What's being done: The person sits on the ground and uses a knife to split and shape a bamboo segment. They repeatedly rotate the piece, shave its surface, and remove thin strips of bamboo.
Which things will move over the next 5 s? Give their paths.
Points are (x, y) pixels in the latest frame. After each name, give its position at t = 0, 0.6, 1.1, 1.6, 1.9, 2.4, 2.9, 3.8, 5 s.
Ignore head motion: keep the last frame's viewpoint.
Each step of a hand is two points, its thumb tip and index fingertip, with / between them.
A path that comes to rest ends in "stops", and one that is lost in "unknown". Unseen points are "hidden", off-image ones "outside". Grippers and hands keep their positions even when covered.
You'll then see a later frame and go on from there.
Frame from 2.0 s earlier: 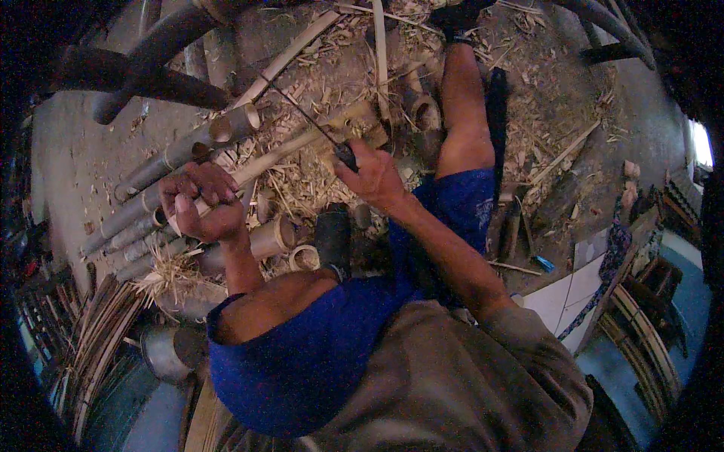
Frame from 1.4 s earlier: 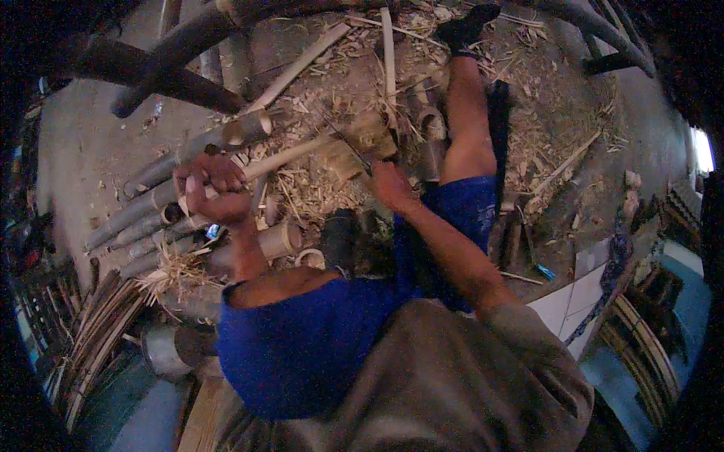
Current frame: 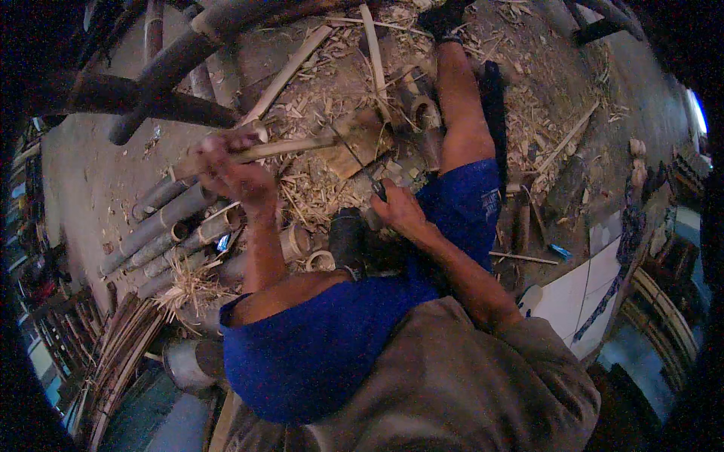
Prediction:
long knife with dark handle: (353, 155) (291, 144) (258, 170) (298, 134) (311, 137) (286, 169) (334, 138) (289, 142) (302, 164)
split bamboo strip: (266, 150) (263, 164) (260, 173) (265, 168) (269, 166) (261, 172) (278, 162) (283, 161) (261, 179)
left hand: (195, 140)/(222, 141) (207, 177)/(215, 168) (189, 189)/(198, 169) (195, 188)/(200, 169) (177, 207)/(187, 183) (184, 193)/(200, 170) (197, 165)/(230, 163) (213, 179)/(252, 173) (204, 174)/(231, 187)
right hand: (375, 200)/(384, 187) (317, 193)/(328, 181) (311, 201)/(323, 184) (332, 179)/(345, 170) (338, 177)/(349, 166) (323, 202)/(330, 180) (357, 175)/(367, 166) (317, 174)/(331, 148) (328, 194)/(339, 180)

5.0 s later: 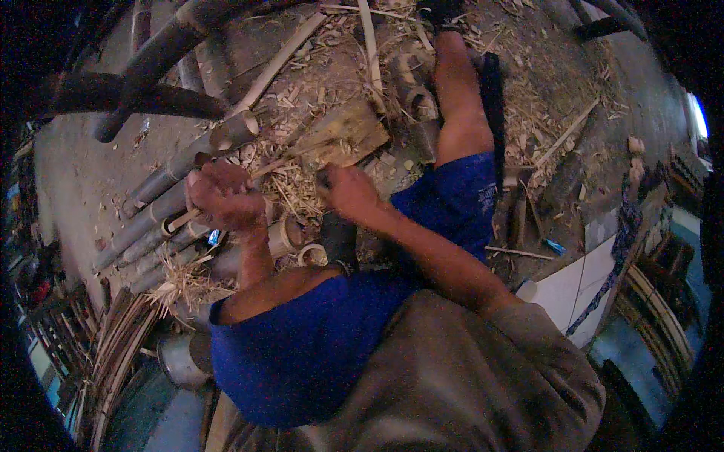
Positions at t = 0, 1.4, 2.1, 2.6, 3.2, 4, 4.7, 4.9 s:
long knife with dark handle: (292, 159) (305, 140) (322, 131) (301, 120) (329, 139) (315, 132) (304, 146) (331, 150)
split bamboo strip: (249, 179) (252, 177) (252, 173) (244, 176) (248, 158) (250, 161) (249, 171) (254, 168)
left hand: (190, 176)/(219, 187) (182, 184)/(208, 183) (200, 175)/(216, 183) (171, 191)/(190, 186) (177, 155)/(194, 161) (177, 163)/(190, 169) (183, 181)/(203, 182) (197, 168)/(209, 176)
right hand: (319, 190)/(331, 175) (336, 181)/(347, 167) (344, 167)/(358, 156) (336, 169)/(353, 159) (352, 184)/(363, 172) (336, 168)/(346, 157) (331, 190)/(344, 176) (348, 174)/(366, 169)

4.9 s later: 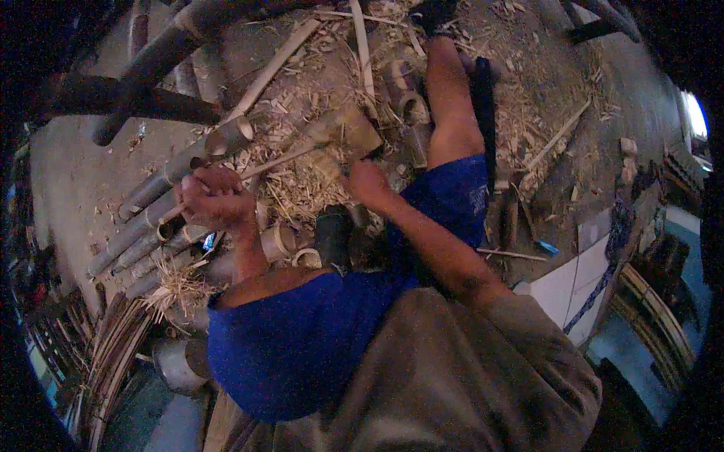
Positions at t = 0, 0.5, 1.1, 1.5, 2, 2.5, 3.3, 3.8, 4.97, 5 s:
long knife with dark handle: (322, 156) (293, 124) (335, 146) (332, 137) (290, 132) (321, 138) (332, 136) (327, 141) (342, 158) (342, 158)
split bamboo strip: (249, 175) (234, 168) (236, 170) (255, 180) (248, 174) (253, 164) (255, 169) (229, 192) (237, 217) (235, 218)
long bamboo slat: (364, 52) (364, 52) (364, 52) (364, 52) (364, 52) (364, 52) (364, 52) (364, 52) (390, 63) (390, 64)
left hand: (194, 175)/(204, 183) (167, 178)/(186, 181) (168, 181)/(188, 178) (197, 197)/(216, 201) (188, 185)/(214, 192) (197, 167)/(221, 171) (202, 172)/(228, 175) (237, 173)/(247, 171) (252, 204)/(236, 200) (257, 199)/(240, 194)
right hand: (340, 180)/(357, 174) (325, 169)/(340, 160) (347, 166)/(360, 159) (353, 174)/(364, 159) (321, 174)/(334, 158) (342, 178)/(357, 168) (353, 176)/(363, 164) (361, 168)/(373, 160) (393, 95)/(397, 88) (399, 100)/(403, 92)

